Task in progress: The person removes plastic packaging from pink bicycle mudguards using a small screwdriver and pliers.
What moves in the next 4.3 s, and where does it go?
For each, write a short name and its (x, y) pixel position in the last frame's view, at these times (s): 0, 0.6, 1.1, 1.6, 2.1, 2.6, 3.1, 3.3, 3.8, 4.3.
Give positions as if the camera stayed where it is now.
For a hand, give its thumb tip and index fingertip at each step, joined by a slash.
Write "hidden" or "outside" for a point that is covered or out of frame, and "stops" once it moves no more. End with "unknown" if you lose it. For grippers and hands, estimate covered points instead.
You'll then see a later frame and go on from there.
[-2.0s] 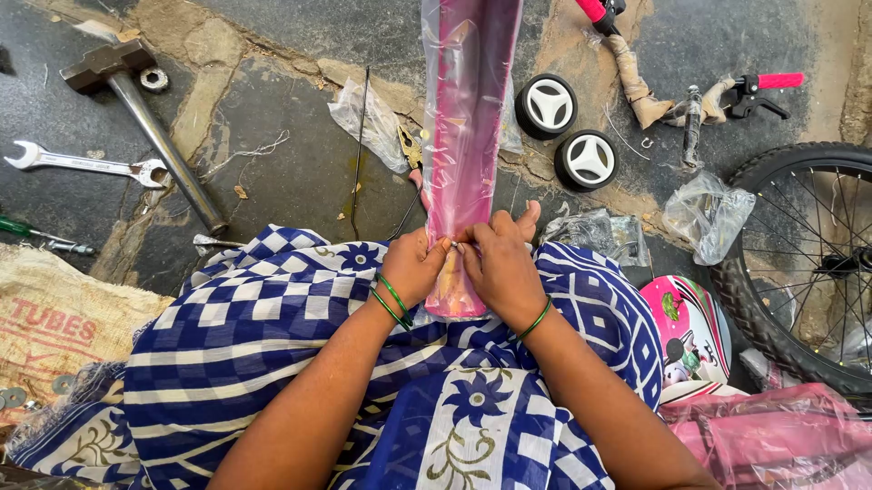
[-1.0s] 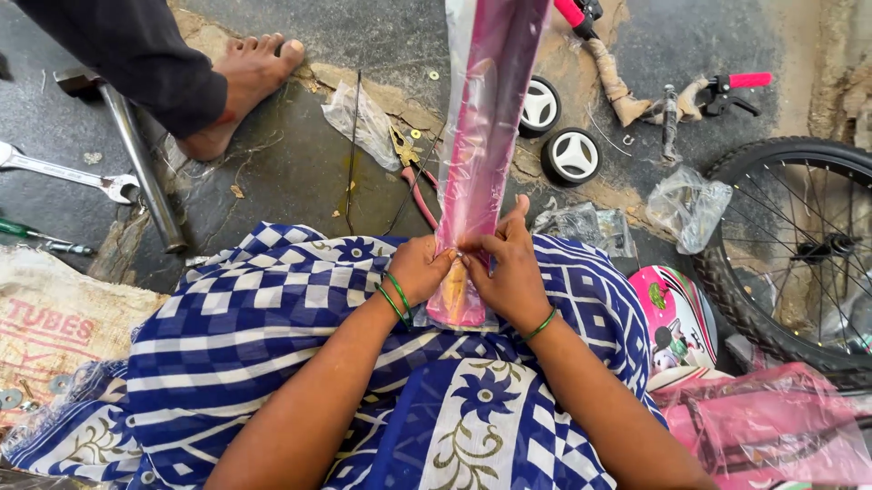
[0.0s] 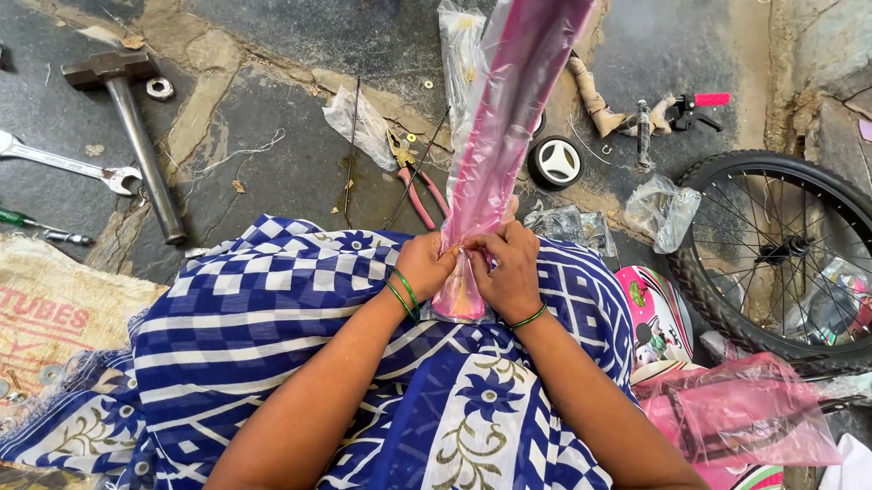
pink mudguard in plastic wrap: (501, 139) (491, 135) (428, 114) (396, 110) (378, 107) (444, 76) (480, 90) (486, 111) (509, 136) (502, 138)
black wire mudguard stay: (352, 161) (352, 161) (352, 161) (411, 172) (487, 186) (565, 185) (568, 337) (560, 356) (578, 279) (568, 241)
left hand: (457, 251)/(448, 254) (454, 248)/(454, 249) (413, 220)/(411, 223) (375, 213)/(361, 225) (370, 212)/(370, 215) (436, 212)/(421, 223) (456, 228)/(450, 232) (458, 244)/(451, 251) (461, 258)/(448, 273) (457, 261)/(444, 271)
right hand: (469, 254)/(471, 245) (465, 259)/(460, 241) (518, 187)/(508, 164) (395, 208)/(391, 217) (502, 110)/(491, 127) (539, 209)/(523, 210) (490, 285)/(494, 280) (482, 310)/(481, 303) (468, 298)/(468, 288) (489, 282)/(479, 267)

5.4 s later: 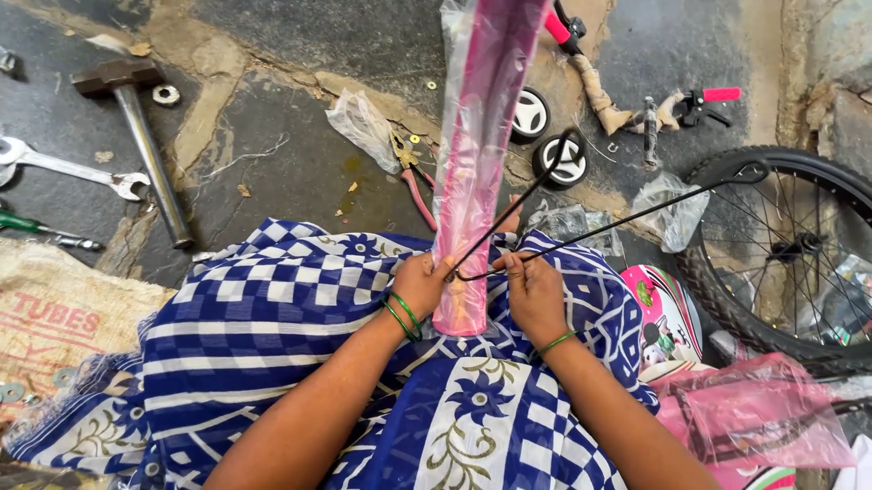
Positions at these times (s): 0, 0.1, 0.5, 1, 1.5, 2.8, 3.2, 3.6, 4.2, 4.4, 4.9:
pink mudguard in plastic wrap: (477, 150) (473, 150) (459, 159) (464, 163) (462, 169) (472, 121) (469, 129) (464, 129) (468, 130) stops
black wire mudguard stay: (559, 245) (556, 250) (540, 254) (530, 261) (528, 260) (536, 281) (538, 287) (539, 283) (540, 289) stops
left hand: (452, 259)/(444, 277) (449, 254)/(443, 278) (444, 270)/(448, 291) (427, 250)/(459, 261) (437, 289)/(448, 265) (428, 241)/(429, 246) stops
right hand: (508, 255)/(501, 264) (506, 258)/(500, 268) (504, 267)/(499, 280) (486, 272)/(484, 282) (489, 268)/(491, 287) (442, 232)/(437, 221) (442, 244)/(424, 227) (438, 249)/(427, 231) (438, 249)/(428, 234) (434, 246)/(433, 227) (439, 247)/(427, 232)

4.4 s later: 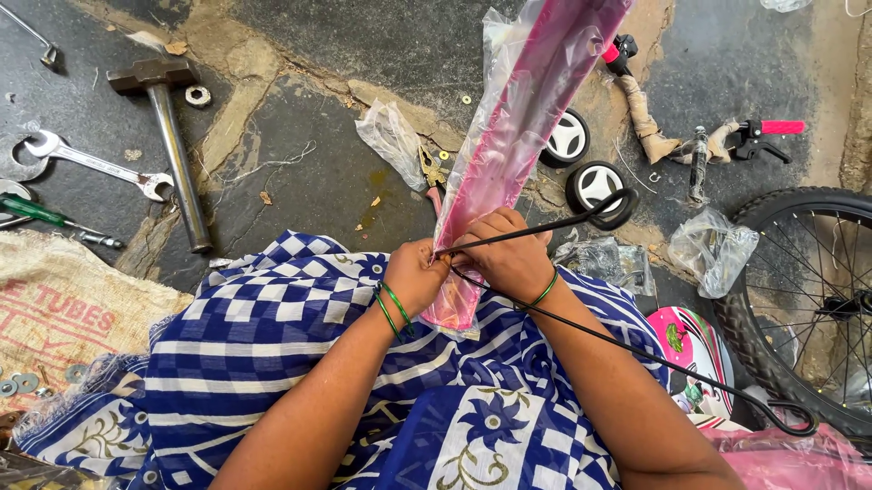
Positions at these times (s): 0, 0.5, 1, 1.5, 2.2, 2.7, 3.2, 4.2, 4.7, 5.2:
pink mudguard in plastic wrap: (507, 147) (508, 146) (507, 146) (520, 143) (524, 142) (529, 143) (532, 140) (536, 137) stops
black wire mudguard stay: (572, 324) (570, 324) (569, 324) (573, 338) (577, 342) (578, 346) (579, 344) (574, 342) stops

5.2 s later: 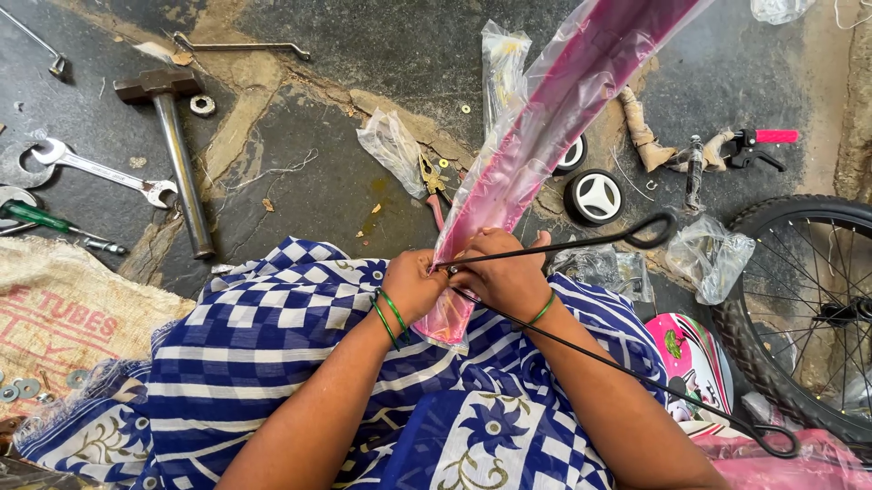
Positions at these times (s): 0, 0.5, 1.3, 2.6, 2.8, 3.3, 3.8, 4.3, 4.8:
pink mudguard in plastic wrap: (537, 144) (544, 150) (535, 139) (573, 124) (551, 136) (544, 139) (503, 147) (462, 170) (454, 166)
black wire mudguard stay: (572, 347) (573, 355) (571, 345) (566, 338) (555, 309) (540, 251) (489, 228) (439, 250) (398, 237)
green-handled screwdriver: (49, 222) (49, 222) (49, 222) (49, 222) (49, 222) (49, 222) (49, 222) (61, 208) (34, 138)
left hand: (447, 274)/(443, 278) (441, 275)/(442, 275) (451, 277)/(441, 275) (449, 277)/(449, 275) (457, 277)/(460, 279) (459, 284)/(455, 292) (260, 200)/(274, 205) (102, 214)/(87, 231) (79, 197)/(89, 199)
right hand: (461, 282)/(462, 265) (455, 278)/(454, 259) (452, 283)/(440, 263) (483, 265)/(496, 244) (531, 235)/(553, 205) (487, 264)/(474, 253) (486, 268)/(480, 260) (480, 254)/(481, 254) (491, 248)/(476, 244)

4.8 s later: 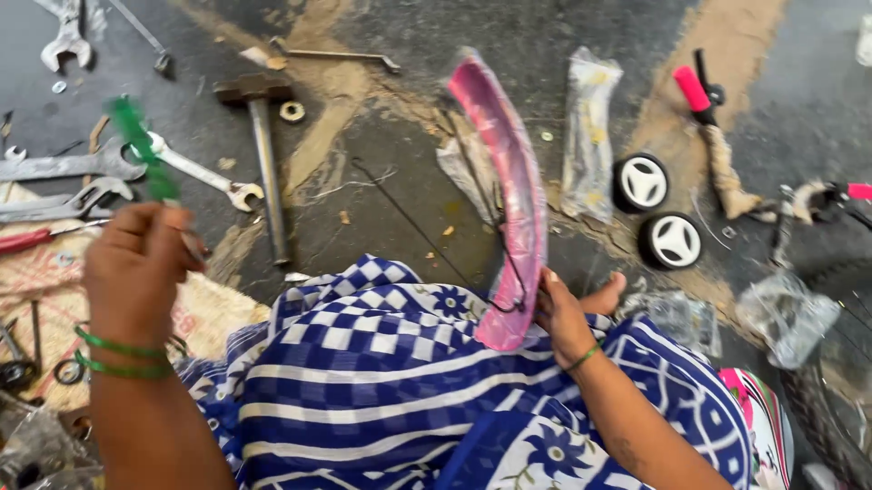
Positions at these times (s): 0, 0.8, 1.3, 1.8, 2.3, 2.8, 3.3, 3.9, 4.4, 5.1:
pink mudguard in plastic wrap: (518, 191) (534, 184) (552, 219) (565, 280) (573, 273) (575, 275) (579, 278) (568, 272) stops
black wire mudguard stay: (456, 259) (453, 215) (453, 241) (452, 267) (459, 265) (461, 273) (467, 279) (439, 281) (427, 285) (419, 285)
green-handled screwdriver: (153, 170) (706, 284) (721, 313) (658, 440) (610, 431) (624, 424) (630, 429) (611, 427) (622, 437) (598, 437)
left hand: (181, 221)/(187, 221) (551, 332)/(500, 303) (517, 327)/(518, 322) (512, 402)/(503, 397) (503, 378)/(514, 369) (504, 370)/(516, 356) (515, 367)/(530, 355) (518, 364)/(527, 351) stops
right hand: (553, 277)/(535, 270) (663, 266)/(655, 248) (676, 329)/(668, 283) (629, 439)/(627, 404) (592, 439)/(583, 402) (595, 434)/(594, 400) (597, 433)/(598, 400) (591, 437)/(587, 400) (590, 447)/(591, 404) (592, 416)/(567, 433)

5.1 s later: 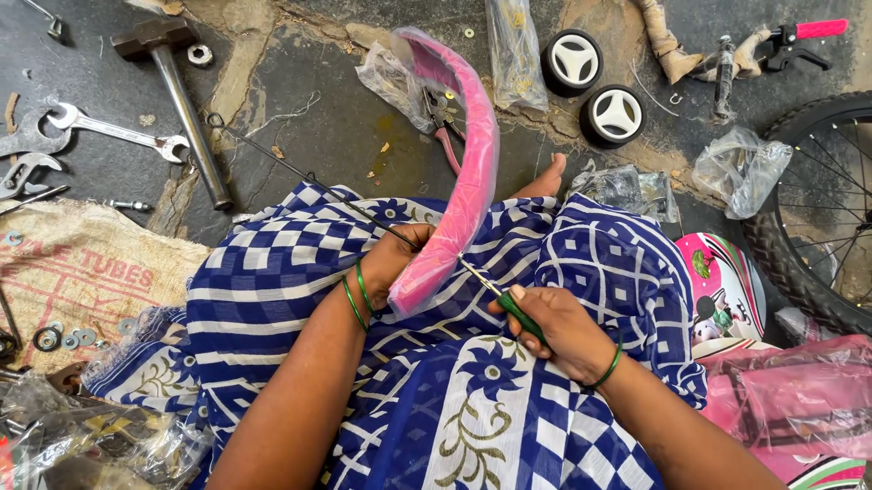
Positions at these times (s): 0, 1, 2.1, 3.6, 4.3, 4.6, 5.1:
black wire mudguard stay: (327, 191) (326, 189) (325, 189) (327, 176) (330, 165) (331, 165) (324, 179)
green-handled screwdriver: (507, 302) (505, 295) (506, 287) (498, 284) (511, 285) (507, 282) (495, 278)
right hand: (515, 291)/(496, 313) (513, 312)/(507, 283) (511, 301)/(507, 271) (504, 277)/(483, 287) (520, 300)/(507, 278) (514, 299)/(505, 268) (507, 302)/(494, 263)

